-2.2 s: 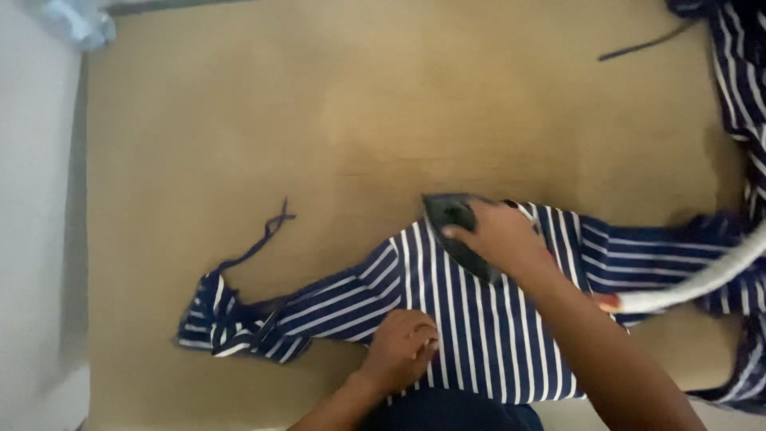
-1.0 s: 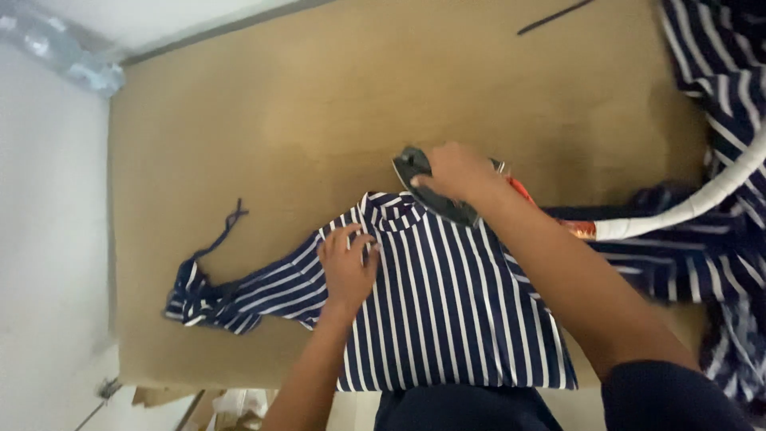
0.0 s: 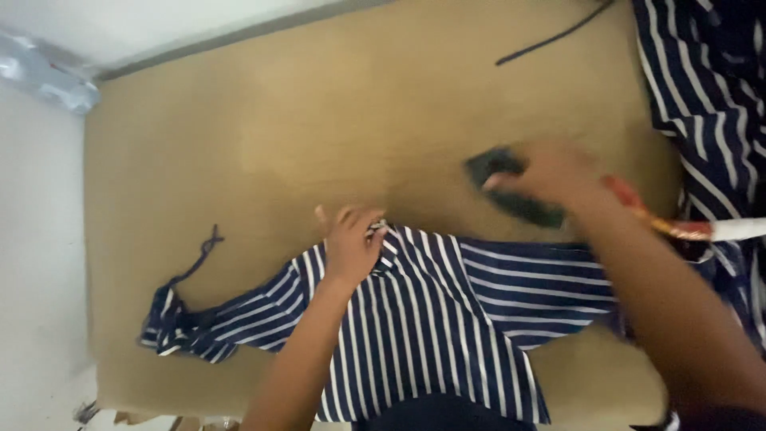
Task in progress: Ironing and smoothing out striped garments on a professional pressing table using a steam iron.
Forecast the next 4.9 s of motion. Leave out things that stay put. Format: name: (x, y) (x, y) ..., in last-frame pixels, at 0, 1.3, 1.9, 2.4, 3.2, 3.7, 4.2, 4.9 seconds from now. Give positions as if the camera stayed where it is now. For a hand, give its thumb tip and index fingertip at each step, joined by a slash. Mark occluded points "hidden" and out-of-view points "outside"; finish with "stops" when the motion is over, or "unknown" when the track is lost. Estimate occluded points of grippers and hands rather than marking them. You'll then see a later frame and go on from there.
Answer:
black steam iron: (517, 186) hidden (602, 109) stops
navy and white striped dress: (407, 323) (235, 80) (314, 141) (311, 203) (332, 253) (346, 261) (350, 271) (352, 262)
left hand: (378, 227)/(381, 212) outside (215, 93)/(204, 91) (201, 166)/(190, 160) (298, 371)/(308, 362) (494, 409)/(479, 382) (498, 395)/(489, 386) (510, 408)/(502, 364)
right hand: (489, 177)/(512, 158) outside (413, 49)/(430, 45) (430, 143)/(447, 128) (481, 359)/(498, 359) (525, 356)/(531, 349) (518, 338)/(522, 336) (559, 332)/(559, 335)

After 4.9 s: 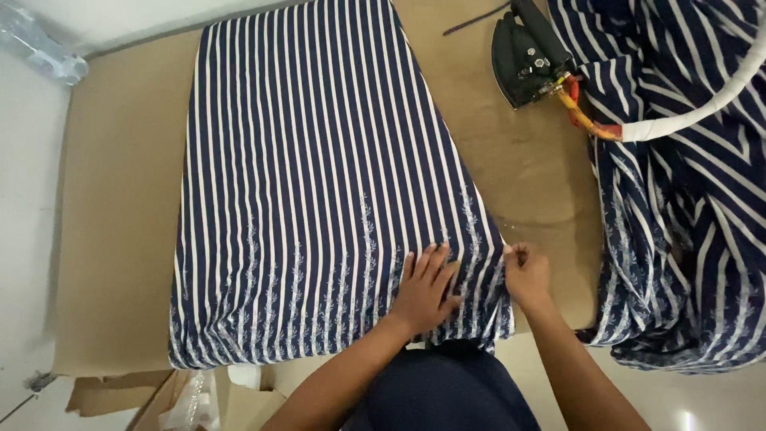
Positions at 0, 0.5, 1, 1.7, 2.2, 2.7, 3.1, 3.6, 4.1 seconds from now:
left hand: (465, 296)/(458, 262) (470, 317)/(469, 283) (470, 316)/(469, 284) (471, 319)/(467, 284) (472, 320)/(469, 283) (472, 318)/(469, 279) (473, 318)/(468, 281) (473, 322)/(473, 284) (475, 324)/(478, 284)
right hand: (510, 248)/(510, 253) (509, 252)/(513, 255) (504, 255)/(513, 266) (513, 249)/(509, 251) (508, 247)/(512, 257) (504, 255)/(507, 262) (498, 256)/(509, 269) (504, 252)/(510, 256) (514, 247)/(513, 255)

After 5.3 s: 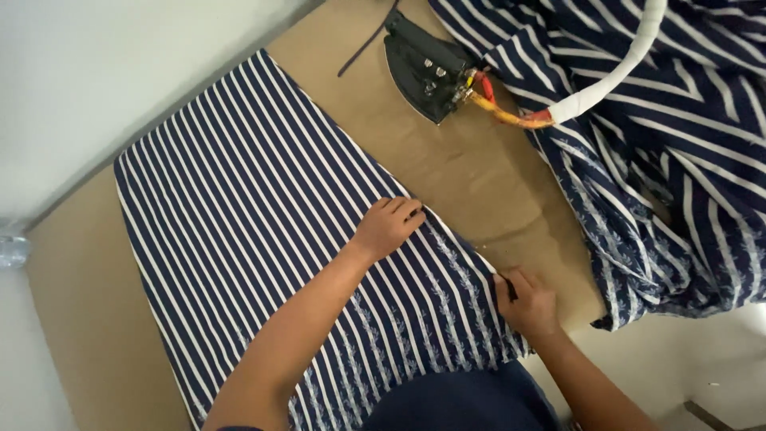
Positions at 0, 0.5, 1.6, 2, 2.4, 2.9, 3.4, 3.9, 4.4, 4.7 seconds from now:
left hand: (422, 216)/(422, 216) (420, 206)/(415, 207) (402, 202)/(403, 200) (416, 191)/(412, 188) (416, 196)/(410, 189) (415, 193)/(418, 189) (411, 197)/(407, 195) (402, 197)/(405, 193) (405, 188)/(405, 188) (415, 177)/(415, 177)

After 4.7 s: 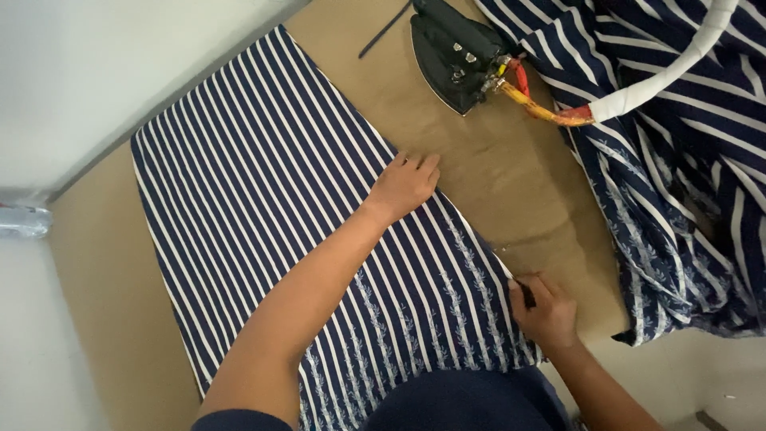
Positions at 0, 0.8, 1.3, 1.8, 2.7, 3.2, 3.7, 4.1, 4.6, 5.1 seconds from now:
black steam iron: (456, 55) (456, 55) (456, 55) (456, 55) (456, 55) (456, 55) (445, 61) (508, 59) (511, 292) (451, 207)
navy and white striped dress: (314, 230) (308, 254) (313, 267) (316, 267) (321, 272) (313, 264) (285, 273) (285, 273) (285, 273) (304, 235)
left hand: (434, 169)/(434, 169) (445, 207)/(435, 180) (459, 221)/(439, 162) (460, 224)/(438, 164) (468, 232)/(442, 168) (467, 230)/(441, 167) (467, 227)/(431, 164) (409, 219)/(421, 169) (409, 198)/(421, 155) (356, 144)/(366, 126)
right hand: (511, 279)/(518, 285) (520, 353)/(524, 352) (580, 336)/(592, 334) (576, 347)/(582, 341) (531, 288)/(557, 288) (543, 266)/(554, 256) (423, 30)/(438, 7) (513, 42)/(524, 64) (487, 310)/(526, 310) (417, 206)/(452, 191)

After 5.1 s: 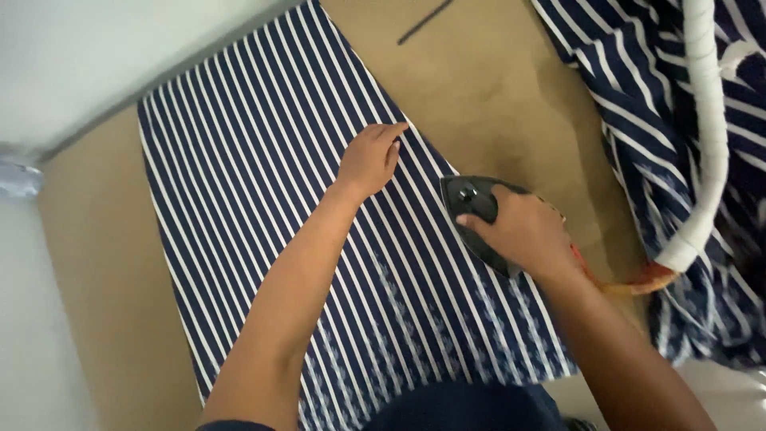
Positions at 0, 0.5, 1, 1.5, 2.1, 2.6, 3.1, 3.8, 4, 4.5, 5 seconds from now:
navy and white striped dress: (329, 233) (329, 211) (332, 216) (334, 219) (330, 220) (326, 225) (326, 223) (327, 226) (328, 224) (325, 226) (330, 233)
left hand: (395, 144)/(406, 125) (394, 118)/(395, 109) (382, 102)/(390, 99) (391, 89)/(390, 90) (379, 97)/(386, 94) (388, 118)/(385, 108) (388, 112)/(384, 107) (390, 102)/(391, 102) (386, 97)/(390, 97) (384, 99)/(385, 95) (390, 87)/(388, 83)
right hand: (459, 217)/(493, 204) (468, 211)/(484, 191) (468, 213)/(483, 196) (468, 215)/(484, 201) (467, 213)/(485, 201) (468, 215)/(484, 201) (472, 216)/(485, 198) (475, 215)/(486, 197) (476, 214)/(485, 199) (475, 219)/(488, 201) (466, 211)/(484, 194)

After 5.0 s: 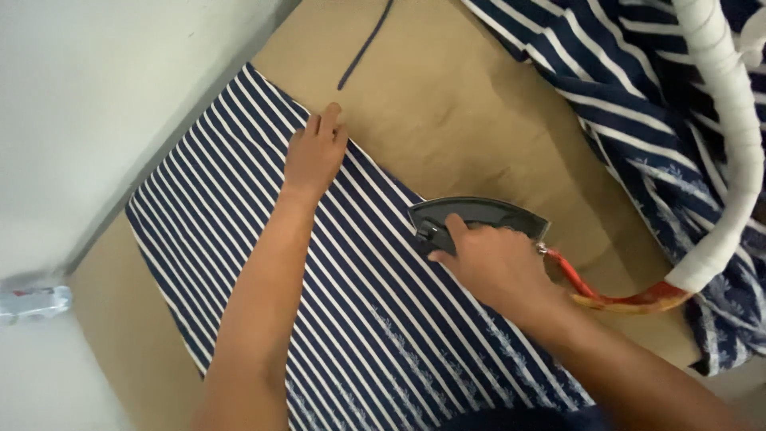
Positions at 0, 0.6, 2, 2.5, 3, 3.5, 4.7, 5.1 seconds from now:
black steam iron: (474, 230) (293, 109) (416, 399) (241, 153) (243, 222) outside outside outside
navy and white striped dress: (323, 273) (323, 273) (323, 273) (323, 273) (323, 273) (323, 273) (350, 293) (352, 291)
left hand: (340, 133)/(336, 130) (285, 218)/(267, 200) outside/(279, 426) outside outside outside outside outside
right hand: (440, 258)/(457, 232) (250, 108)/(271, 79) (393, 391)/(430, 371) (203, 144)/(221, 109) (224, 234)/(221, 197) outside/(360, 430) outside outside

